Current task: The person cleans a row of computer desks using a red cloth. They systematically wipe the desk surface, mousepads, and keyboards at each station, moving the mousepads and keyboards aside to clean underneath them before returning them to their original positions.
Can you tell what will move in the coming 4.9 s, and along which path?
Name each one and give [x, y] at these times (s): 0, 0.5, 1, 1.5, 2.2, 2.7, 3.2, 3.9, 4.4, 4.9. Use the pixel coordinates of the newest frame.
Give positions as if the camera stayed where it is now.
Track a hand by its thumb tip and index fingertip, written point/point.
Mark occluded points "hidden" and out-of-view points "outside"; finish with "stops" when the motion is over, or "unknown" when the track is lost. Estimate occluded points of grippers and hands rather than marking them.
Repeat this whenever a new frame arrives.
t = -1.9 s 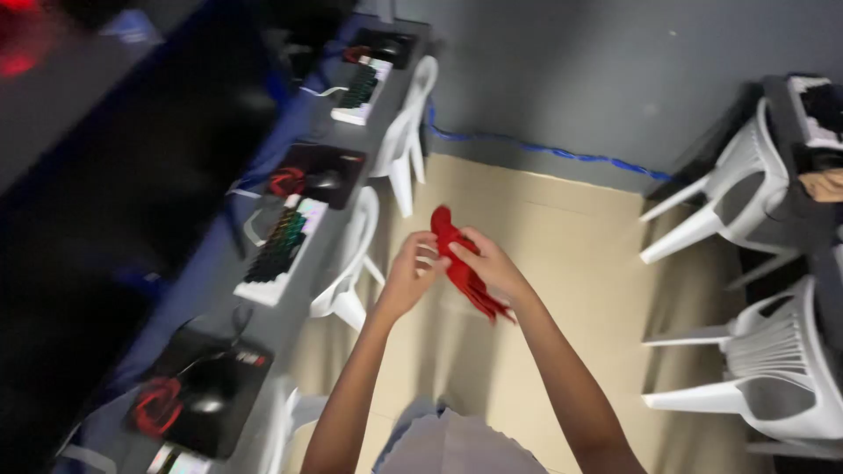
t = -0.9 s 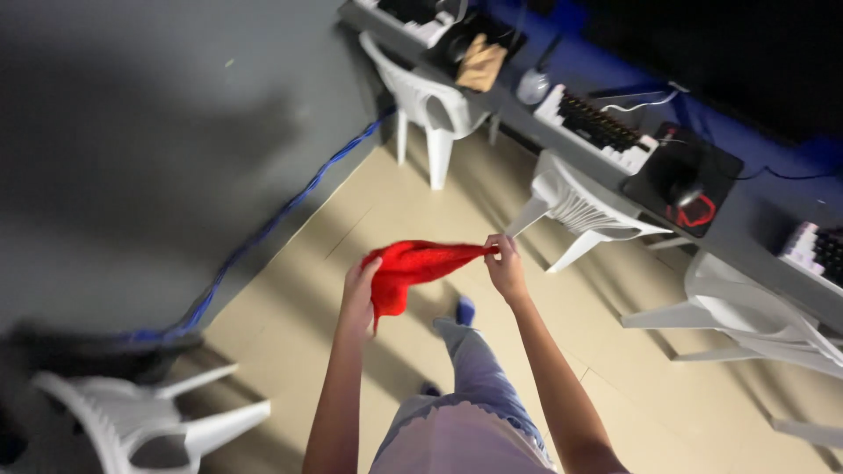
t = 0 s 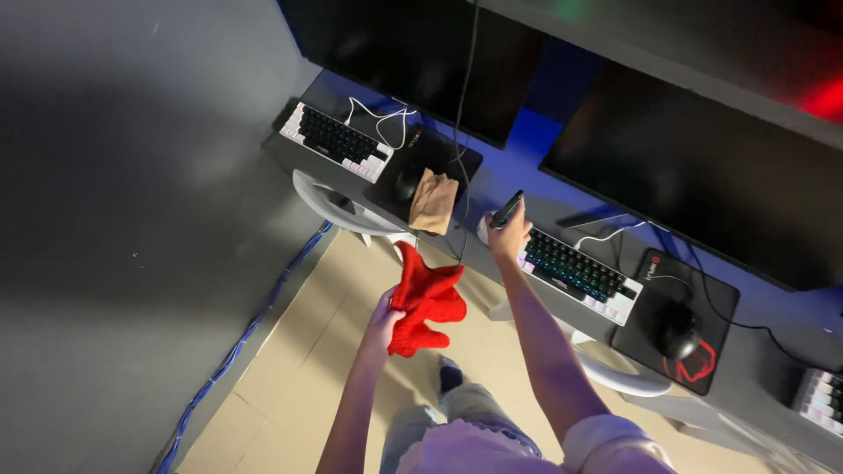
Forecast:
red cloth: [424, 303] [364, 301] [269, 305] [249, 358] [207, 366] [241, 361] [234, 374] [262, 351] [355, 326] [444, 296]
spray bottle with black nozzle: [498, 221] [435, 326] [349, 385] [343, 402] [343, 414] [340, 418] [312, 431] [355, 407] [420, 369] [503, 232]
left hand: [400, 311]/[402, 286] [349, 281]/[356, 272] [245, 288]/[254, 273] [229, 319]/[239, 310] [184, 330]/[187, 308] [211, 362]/[220, 340] [211, 320]/[214, 326] [234, 308]/[249, 306] [352, 293]/[356, 297] [430, 269]/[432, 270]
right hand: [484, 219]/[522, 195] [422, 322]/[409, 303] [324, 387]/[309, 371] [313, 402]/[307, 396] [312, 422]/[302, 413] [309, 430]/[295, 418] [275, 451]/[258, 434] [321, 412]/[314, 404] [402, 369]/[388, 357] [490, 222]/[515, 196]

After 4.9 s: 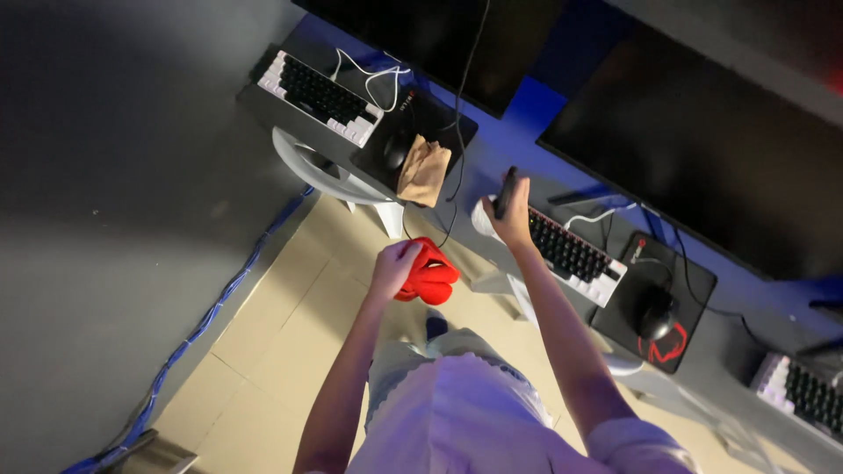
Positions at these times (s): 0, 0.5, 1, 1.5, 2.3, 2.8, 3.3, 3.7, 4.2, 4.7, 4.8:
red cloth: [429, 273] [411, 255] [415, 246] [310, 287] [106, 470] outside outside outside outside outside outside
spray bottle with black nozzle: [494, 208] [486, 181] [488, 185] [488, 185] [488, 185] hidden hidden hidden hidden hidden hidden
left hand: [417, 244]/[419, 245] [409, 232]/[409, 231] [443, 272]/[431, 260] [268, 316]/[313, 295] outside outside outside outside outside outside outside
right hand: [482, 198]/[511, 172] [471, 187]/[515, 148] [440, 227]/[409, 243] [320, 259]/[294, 268] [77, 396]/[83, 409] outside outside outside outside outside outside

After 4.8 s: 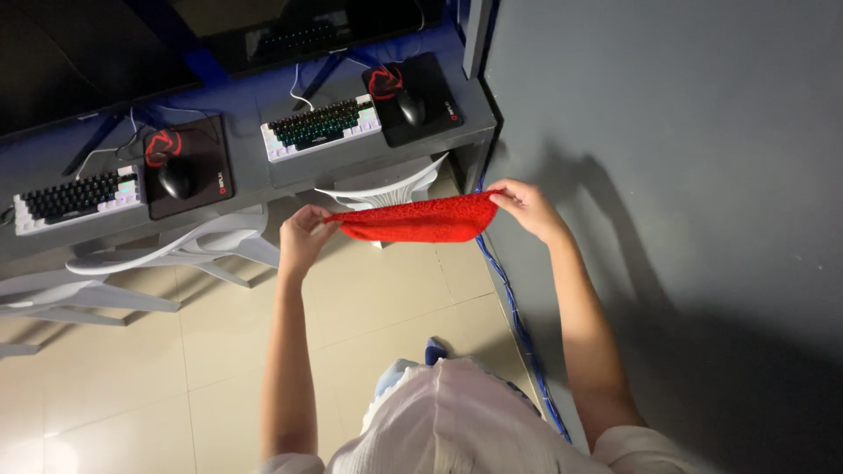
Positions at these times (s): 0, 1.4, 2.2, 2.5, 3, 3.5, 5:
red cloth: [416, 220] [406, 166] [387, 125] [399, 118] [425, 91] [466, 69] [470, 73]
black mousepad with red logo: [412, 99] [412, 99] [412, 99] [412, 99] [412, 99] [408, 104] [398, 120]
left hand: [335, 220]/[327, 215] [363, 136]/[371, 130] [362, 134]/[369, 108] [375, 125]/[381, 106] [417, 94]/[393, 63] [448, 92]/[436, 82] [403, 93]/[398, 93]
right hand: [492, 196]/[488, 194] [434, 116]/[428, 100] [410, 151]/[408, 137] [422, 127]/[417, 114] [443, 87]/[439, 56] [473, 47]/[465, 21] [408, 79]/[402, 72]

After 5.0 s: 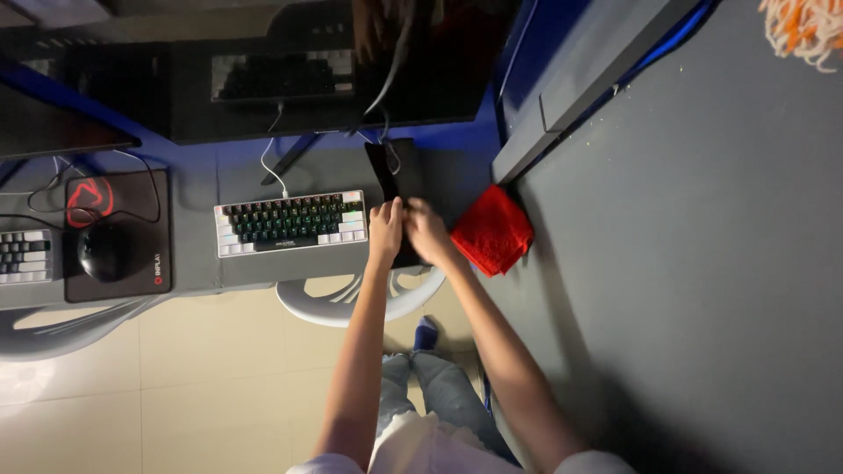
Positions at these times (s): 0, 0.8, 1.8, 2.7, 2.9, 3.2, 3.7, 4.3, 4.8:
red cloth: [493, 230] [477, 221] [453, 212] [458, 141] [425, 150] [411, 153] [425, 155] [450, 137] [435, 194]
black mousepad with red logo: [399, 198] [402, 213] [400, 217] [402, 189] [388, 186] [348, 199] [377, 206] [392, 201] [388, 222]
left hand: [404, 208]/[398, 202] [399, 207]/[387, 208] [392, 210]/[382, 207] [394, 179]/[383, 176] [378, 175]/[368, 173] [340, 189]/[330, 187] [368, 196]/[356, 195] [382, 190]/[370, 191] [380, 213]/[369, 215]
right hand: [409, 215]/[403, 204] [444, 242]/[460, 216] [428, 232]/[437, 194] [427, 139]/[443, 117] [400, 156]/[403, 135] [384, 167]/[380, 141] [406, 183]/[401, 165] [419, 127]/[437, 127] [397, 225]/[395, 195]

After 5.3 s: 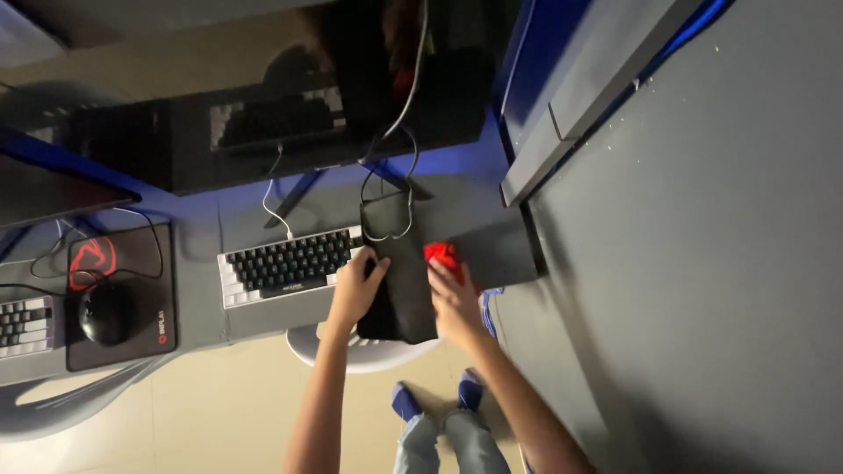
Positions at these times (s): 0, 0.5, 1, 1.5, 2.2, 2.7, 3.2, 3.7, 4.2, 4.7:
red cloth: [444, 263] [497, 262] [500, 314] [492, 323] [400, 294] [381, 254] [337, 192] [312, 185] [311, 234] [289, 325]
black mousepad with red logo: [398, 270] [439, 235] [474, 224] [461, 223] stops
black and white backlit keyboard: [294, 266] [294, 266] [294, 266] [294, 266] [293, 265] [279, 260] [272, 266] [261, 280] [255, 284] [287, 270]
left hand: [386, 262]/[374, 264] [435, 229]/[423, 232] [447, 220]/[444, 214] [420, 233]/[420, 222] [327, 300]/[296, 245] [282, 295]/[250, 237] [264, 308]/[225, 247] [240, 318]/[207, 255] [234, 323]/[203, 257] [267, 313]/[241, 246]
right hand: [434, 303]/[430, 284] [473, 278]/[477, 255] [505, 325]/[512, 301] [500, 333]/[502, 313] [399, 309]/[404, 285] [361, 265]/[370, 237] [307, 210]/[315, 181] [288, 187]/[298, 164] [305, 283]/[313, 267] [281, 332]/[283, 311]

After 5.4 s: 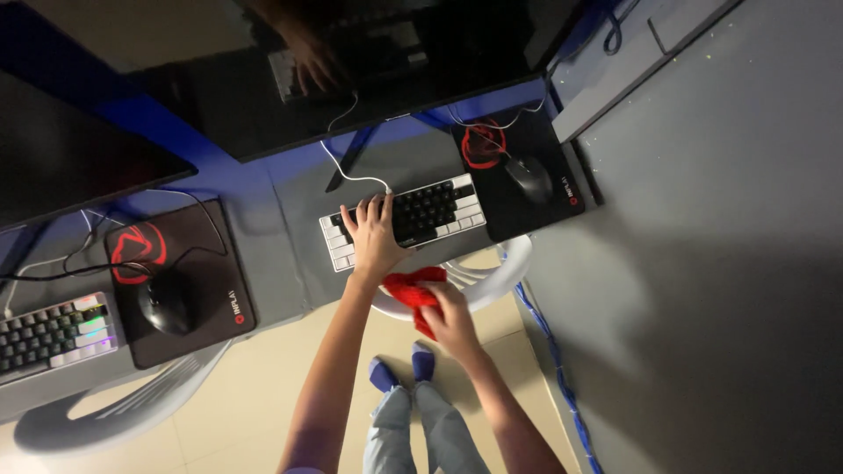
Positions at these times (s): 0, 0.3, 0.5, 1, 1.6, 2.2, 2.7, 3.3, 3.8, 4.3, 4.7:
red cloth: [418, 292] [434, 279] [354, 229] [256, 194] [271, 171] [194, 187] [131, 204] [208, 308] [198, 256] [224, 279] [214, 288]
left hand: [414, 251]/[388, 192] [407, 242]/[382, 190] [345, 238]/[317, 208] [225, 257]/[199, 228] [244, 217]/[217, 187] [198, 244]/[162, 224] [125, 259]/[114, 236] [170, 367]/[168, 354] [143, 333]/[87, 341] [137, 357]/[98, 365] [121, 353]/[110, 350]
right hand: [426, 303]/[423, 285] [449, 280]/[441, 266] [372, 227]/[369, 209] [246, 207]/[245, 179] [270, 177]/[286, 164] [202, 198]/[197, 170] [124, 203]/[127, 195] [220, 319]/[211, 290] [204, 268]/[195, 239] [226, 291]/[226, 257] [102, 354]/[70, 338]

